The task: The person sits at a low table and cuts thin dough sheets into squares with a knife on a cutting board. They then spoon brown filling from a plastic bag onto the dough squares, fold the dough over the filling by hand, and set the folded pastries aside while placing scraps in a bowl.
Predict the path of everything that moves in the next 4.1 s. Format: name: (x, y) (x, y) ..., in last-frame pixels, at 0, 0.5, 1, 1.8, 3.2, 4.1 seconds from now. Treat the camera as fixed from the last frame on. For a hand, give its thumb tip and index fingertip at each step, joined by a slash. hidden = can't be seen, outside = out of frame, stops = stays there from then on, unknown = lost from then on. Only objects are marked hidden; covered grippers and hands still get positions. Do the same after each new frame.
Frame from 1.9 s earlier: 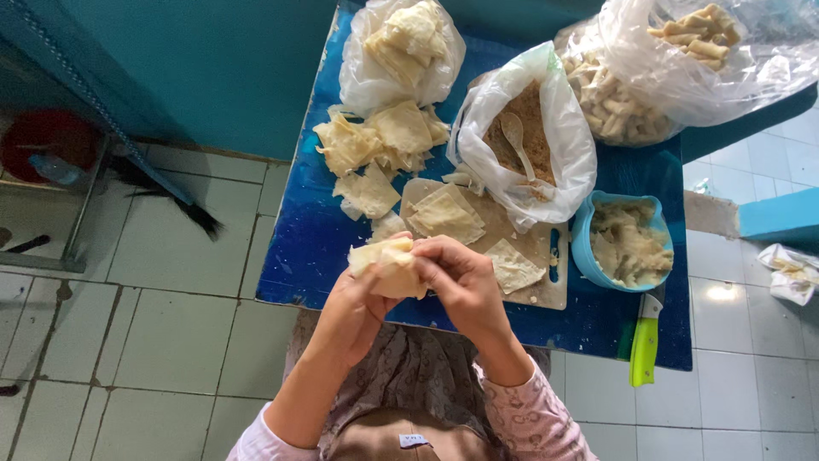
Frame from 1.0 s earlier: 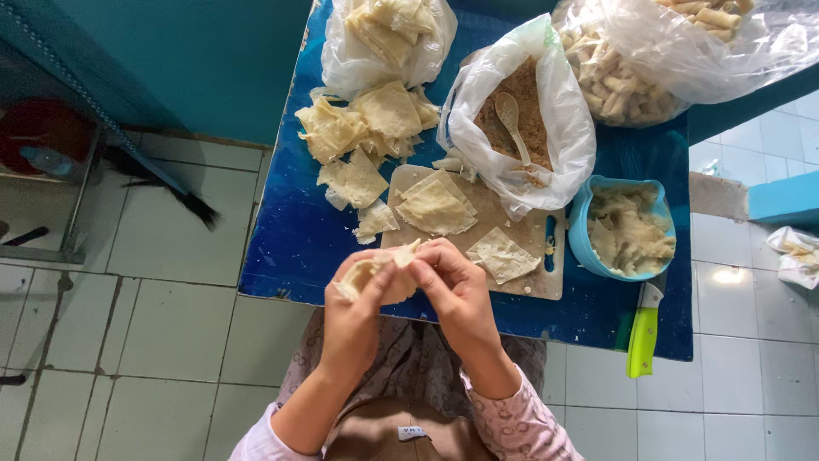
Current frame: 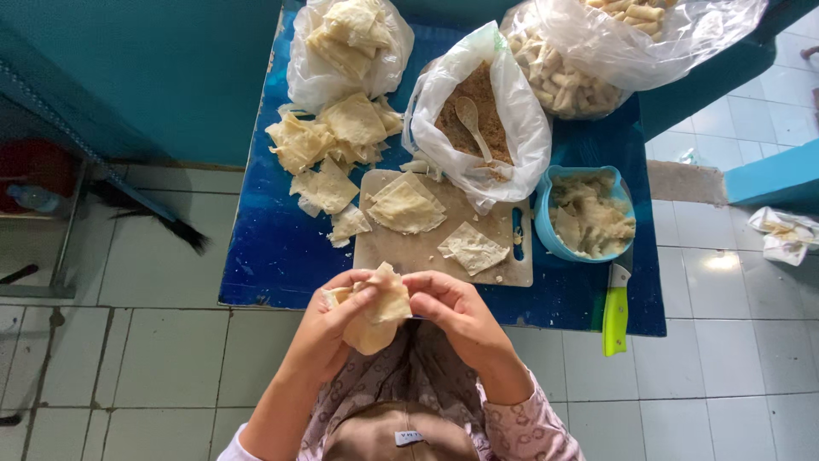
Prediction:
small stack of dough sheets: (372, 311) (349, 296) (304, 278) (358, 260) (372, 268) (346, 252)
thin dough square: hidden hidden (329, 264) (393, 243) (404, 204) (404, 204)
left hand: (371, 291)/(379, 280) (352, 291)/(355, 276) (306, 271)/(307, 257) (379, 249)/(377, 240) (398, 265)/(399, 262) (308, 216)/(354, 195)
right hand: (415, 299)/(399, 284) (400, 291)/(393, 280) (361, 258)/(351, 252) (410, 235)/(409, 235) (423, 253)/(418, 249) (369, 255)/(376, 247)

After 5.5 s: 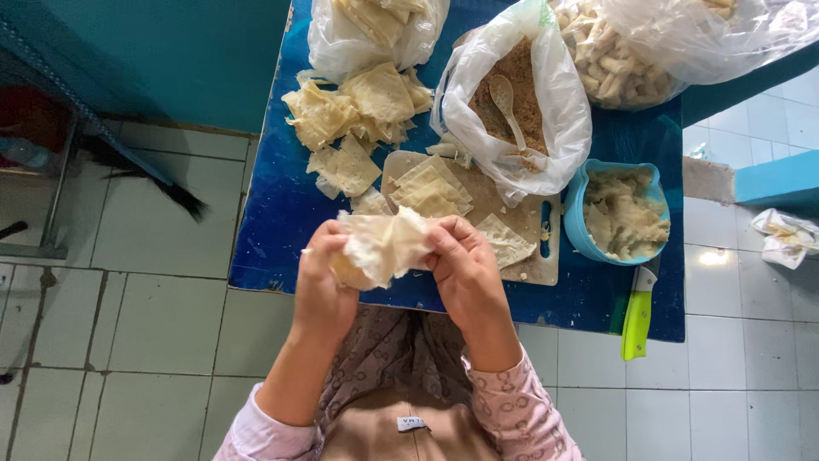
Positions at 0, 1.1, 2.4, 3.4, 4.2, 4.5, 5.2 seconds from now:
small stack of dough sheets: (369, 251) (382, 277) (389, 264) (358, 251) (387, 252) (377, 258) (306, 219)
ragged dough sheet: (399, 241) (420, 262) (521, 236) stops
thin dough square: hidden hidden (406, 262) (420, 236) (425, 240) stops
left hand: (341, 235)/(350, 227) (402, 258)/(406, 256) (401, 248)/(399, 225) (342, 206)/(366, 188) (376, 252)/(385, 216) (379, 248)/(379, 236) (367, 226)/(357, 202)
right hand: (438, 232)/(429, 232) (436, 255)/(436, 247) (441, 257)/(443, 248) (436, 226)/(441, 221) (424, 243)/(425, 240) (411, 258)/(425, 244) (444, 246)/(443, 228)

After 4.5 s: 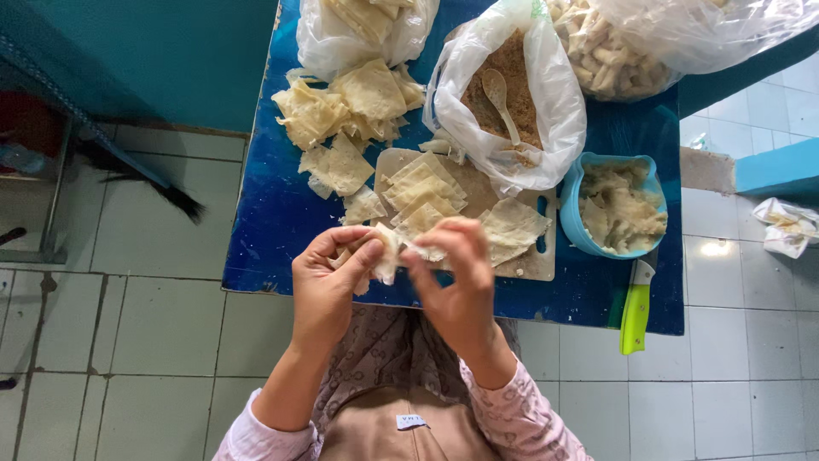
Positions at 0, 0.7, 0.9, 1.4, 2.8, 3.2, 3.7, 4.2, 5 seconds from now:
green-handled knife: (637, 295) (637, 295) (637, 295) (637, 295) (637, 295) (637, 295) (637, 295) (627, 332) (647, 272)
small stack of dough sheets: (371, 255) (296, 215) stops
ragged dough sheet: (513, 229) (513, 229) (513, 229) (513, 229) (327, 175) (334, 189) stops
left hand: (374, 245)/(375, 233) (362, 224)/(350, 200) (390, 246)/(388, 226) (385, 242)/(391, 219) (411, 261)/(402, 233) (420, 260)/(417, 243) (415, 263)/(411, 248) (421, 258)/(416, 243) (414, 249)/(406, 222)
right hand: (406, 254)/(420, 240) (440, 242)/(437, 224) (423, 258)/(417, 232) (409, 264)/(415, 236) (333, 230)/(324, 218) (567, 257)/(585, 225) (579, 279)/(614, 233) (586, 265)/(603, 242) (479, 242)/(436, 209)

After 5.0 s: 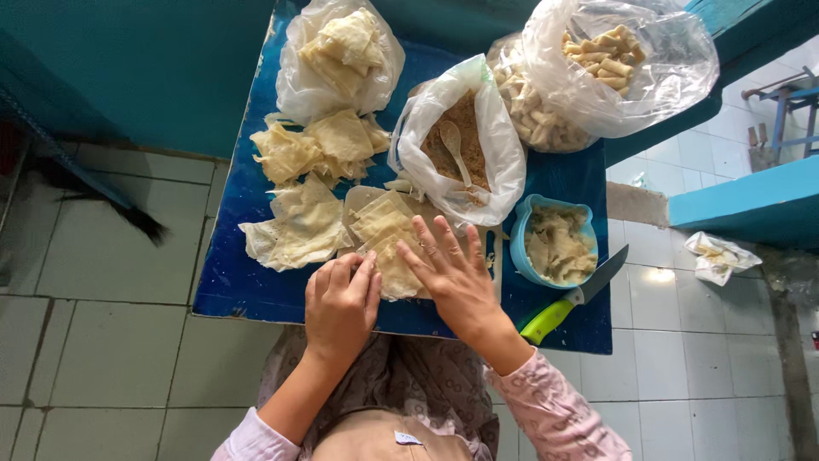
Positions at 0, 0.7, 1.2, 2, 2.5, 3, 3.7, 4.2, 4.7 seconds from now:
left hand: (378, 278)/(371, 253) (377, 281)/(376, 265) (374, 268)/(373, 241) (375, 264)/(375, 227) (377, 268)/(374, 230) (375, 267)/(372, 230) (375, 263)/(371, 227) (375, 264)/(370, 226) (366, 279)/(354, 270)
right hand: (437, 271)/(399, 241) (433, 243)/(397, 217) (537, 296)/(543, 280) (419, 255)/(388, 221) (427, 236)/(381, 212) (428, 230)/(390, 196) (430, 225)/(410, 204) (468, 180)/(472, 177) (476, 168)/(481, 158)

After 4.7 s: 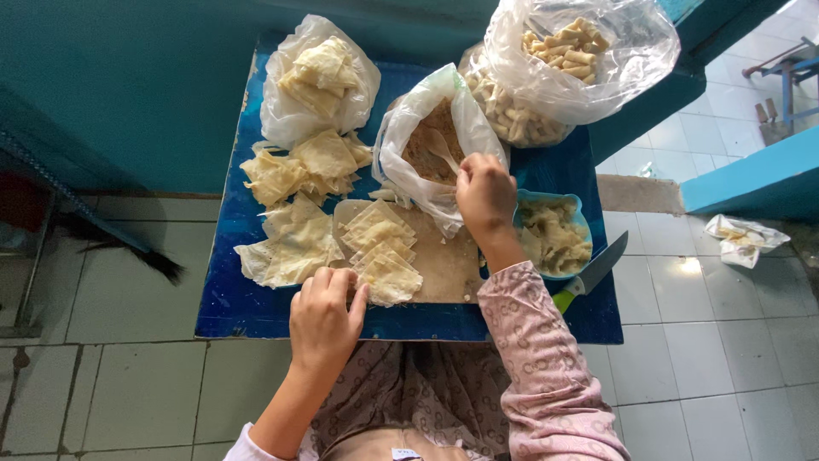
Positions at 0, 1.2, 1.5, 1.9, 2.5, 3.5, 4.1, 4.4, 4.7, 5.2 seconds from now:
translucent plastic spoon: (443, 151) (441, 156) (437, 150) (440, 151) (440, 156) (471, 295) (450, 200) (434, 192) stops
left hand: (364, 288)/(352, 280) (361, 268)/(350, 269) (413, 290)/(398, 287) (420, 286)/(409, 285) (415, 288)/(411, 285) (420, 286)/(414, 269) (436, 290)/(437, 261) (436, 289)/(439, 273) (436, 290)/(436, 279) (434, 291)/(432, 273)
right hand: (463, 169)/(466, 159) (474, 215)/(479, 207) (451, 182)/(462, 177) (463, 157)/(461, 153) (477, 161)/(470, 157) (491, 329)/(492, 314) (454, 234)/(448, 217) (466, 272)/(470, 267) (461, 278)/(469, 275) (446, 277)/(455, 262)

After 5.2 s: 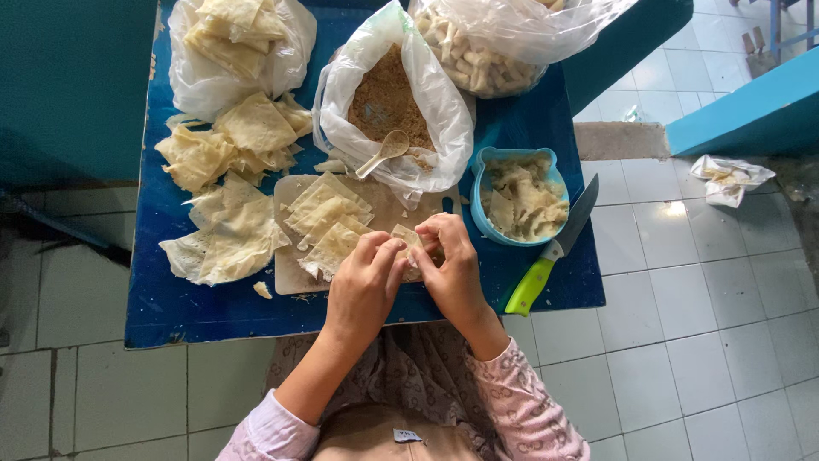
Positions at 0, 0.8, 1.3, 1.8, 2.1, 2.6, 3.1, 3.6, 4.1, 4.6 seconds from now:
left hand: (402, 262)/(398, 243) (400, 265)/(402, 250) (407, 284)/(401, 260) (403, 262)/(396, 256) (396, 275)/(393, 264) (401, 257)/(396, 250) (397, 261)/(389, 253) (391, 281)/(399, 261) (400, 267)/(392, 264) (389, 286)/(398, 262)
right hand: (414, 246)/(422, 229) (421, 266)/(419, 226) (422, 258)/(434, 211) (417, 261)/(423, 226) (412, 260)/(420, 239) (414, 256)/(435, 228) (410, 270)/(412, 256) (416, 273)/(423, 255) (413, 269)/(420, 262) (419, 277)/(419, 263)

